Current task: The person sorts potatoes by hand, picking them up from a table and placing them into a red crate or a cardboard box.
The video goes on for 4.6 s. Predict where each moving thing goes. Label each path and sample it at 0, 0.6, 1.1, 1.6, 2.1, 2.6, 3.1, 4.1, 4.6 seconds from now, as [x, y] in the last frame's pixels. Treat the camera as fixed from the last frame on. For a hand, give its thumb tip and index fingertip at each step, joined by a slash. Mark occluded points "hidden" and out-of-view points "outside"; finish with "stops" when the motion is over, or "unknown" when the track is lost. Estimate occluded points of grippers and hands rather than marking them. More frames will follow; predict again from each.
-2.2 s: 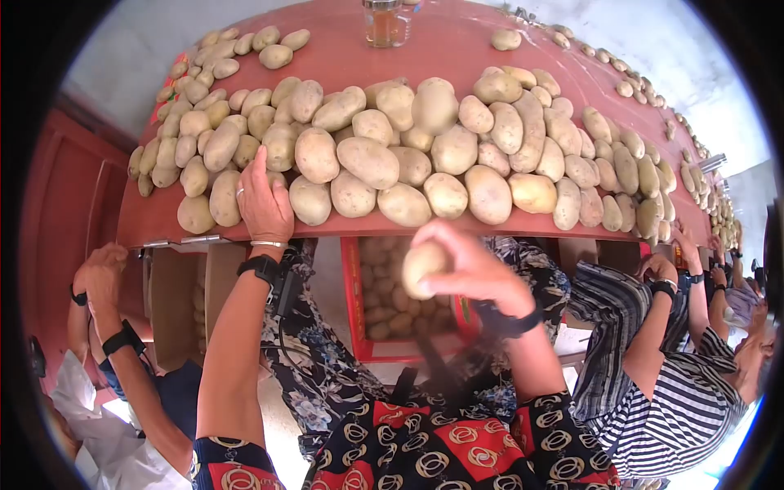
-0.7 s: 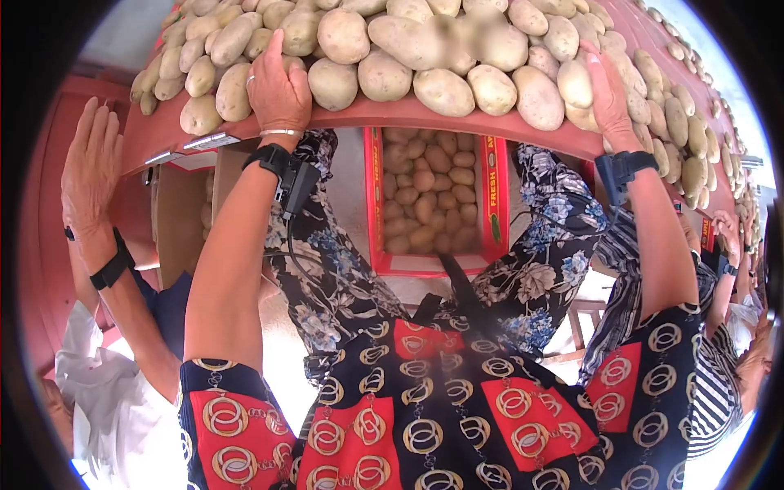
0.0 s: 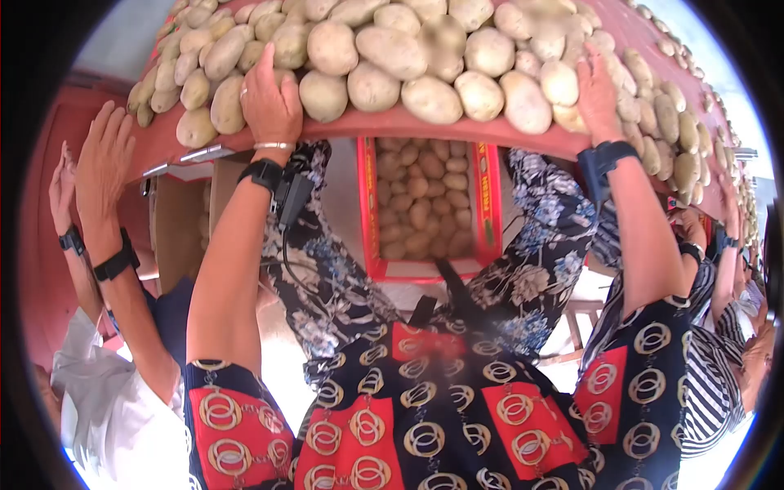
pinkish oval potato: hidden hidden hidden hidden [504, 69] [515, 63] [523, 58] stops
left hand: [290, 74]/[273, 45] [437, 207]/[437, 195] [423, 217]/[424, 215] [458, 221]/[457, 208] [522, 87]/[535, 43] [500, 69]/[527, 44] [527, 79]/[550, 43] [413, 252]/[423, 238] [435, 246]/[434, 237]

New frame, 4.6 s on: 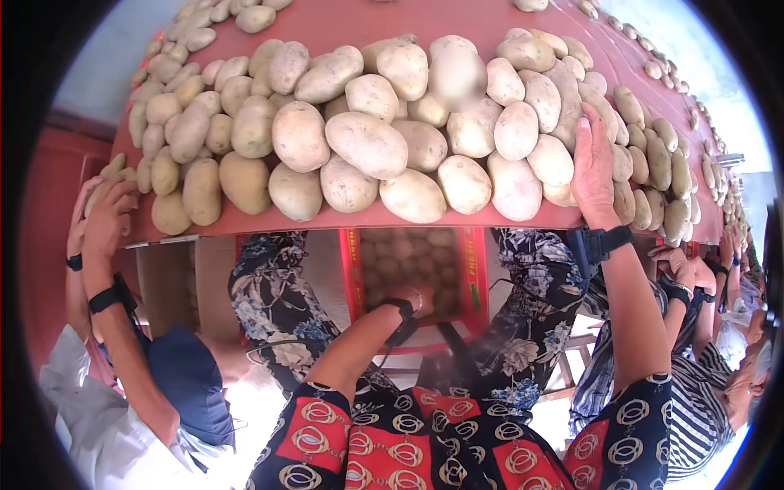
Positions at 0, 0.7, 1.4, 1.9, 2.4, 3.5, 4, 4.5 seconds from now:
large oblong potato: hidden hidden hidden hidden hidden [495, 129] [468, 151] [468, 151]
left hand: [423, 308]/[422, 298] [475, 134]/[513, 96] [459, 274]/[467, 256] [381, 227]/[380, 214] [385, 248]/[379, 240] [482, 175]/[509, 123] [498, 189]/[520, 145] [396, 238]/[397, 223]

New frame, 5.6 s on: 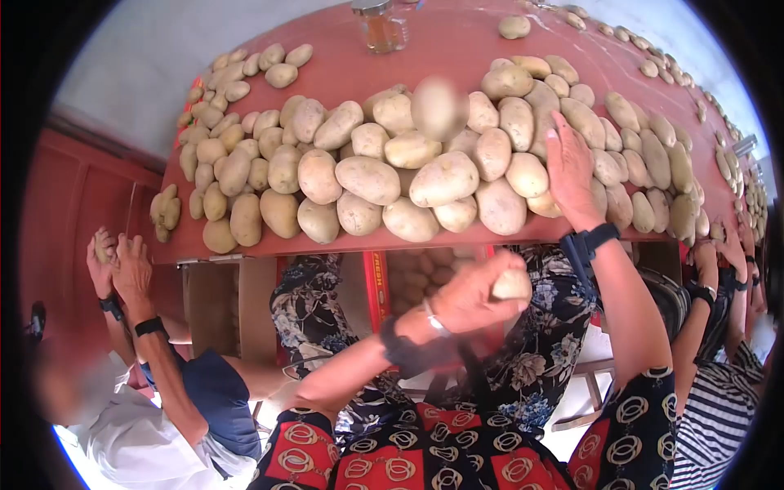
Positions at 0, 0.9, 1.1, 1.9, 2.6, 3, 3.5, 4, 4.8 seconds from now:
smooth pale potato: [511, 287] [467, 155] [458, 133] stops
pinkish oblong potato: hidden hidden hidden hidden [447, 219] [400, 118] [391, 116] stops
left hand: [523, 310]/[524, 270] [460, 245]/[458, 240] [433, 310]/[434, 300] [414, 321]/[416, 315] [455, 252]/[446, 191] [423, 146]/[423, 101] [413, 239]/[425, 231] [403, 253]/[399, 235] [400, 261]/[393, 250]

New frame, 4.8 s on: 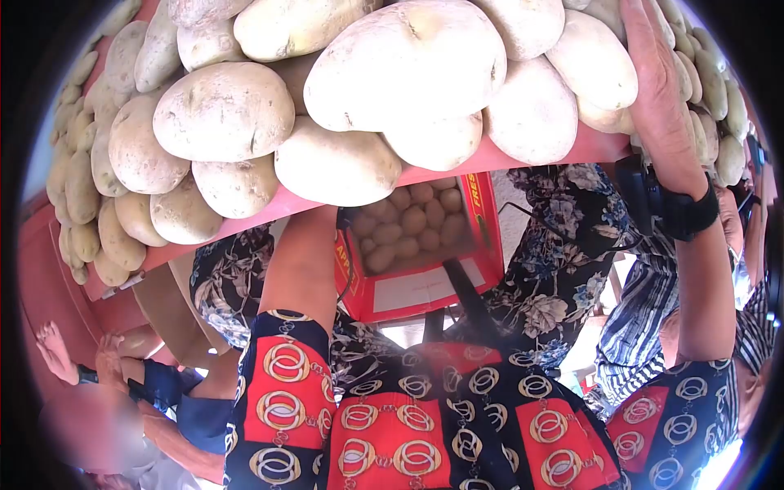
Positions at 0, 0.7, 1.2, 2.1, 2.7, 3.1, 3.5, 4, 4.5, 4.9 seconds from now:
tapered tan potato: hidden [458, 248] [127, 58] [139, 62] stops
left hand: [347, 163]/[335, 150] [486, 289]/[483, 237] unknown

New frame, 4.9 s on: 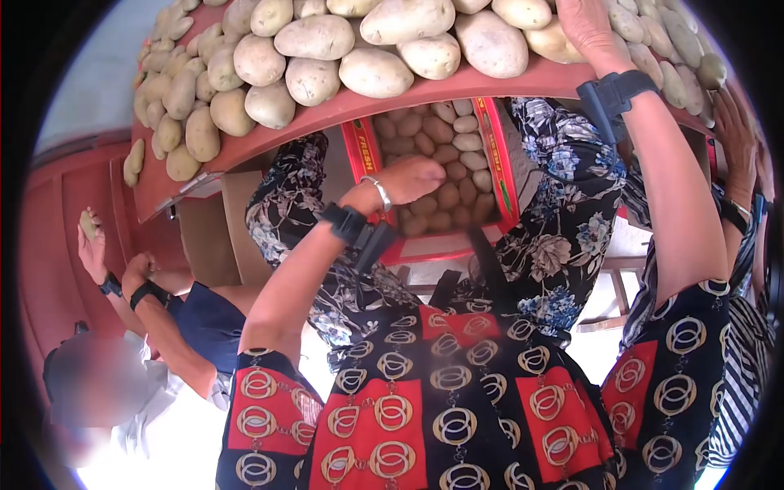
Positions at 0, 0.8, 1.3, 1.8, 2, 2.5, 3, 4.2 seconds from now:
round cream potato: hidden hidden hidden [357, 200] [236, 221] [195, 283] [457, 130] [364, 186]
left hand: [438, 185]/[440, 179] [421, 220]/[427, 217] [422, 221]/[420, 214] [334, 204]/[350, 168] [199, 232]/[237, 199] [181, 311]/[184, 249] [185, 153]/[166, 140] [226, 97]/[214, 87]

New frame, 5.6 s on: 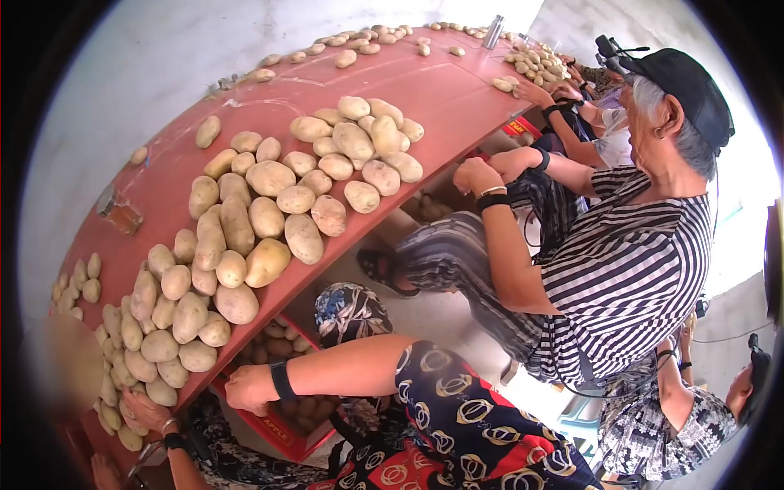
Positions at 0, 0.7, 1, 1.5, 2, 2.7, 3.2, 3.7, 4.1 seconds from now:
round cream potato: hidden hidden hidden [276, 374] [265, 331] [251, 233] stops
right hand: [266, 409]/[253, 402] [267, 406]/[256, 401] [267, 392]/[260, 386] [274, 381]/[263, 380] [196, 315]/[202, 319] [204, 231]/[205, 204] [197, 279]/[191, 243] [184, 350]/[173, 331] [253, 387]/[246, 390]

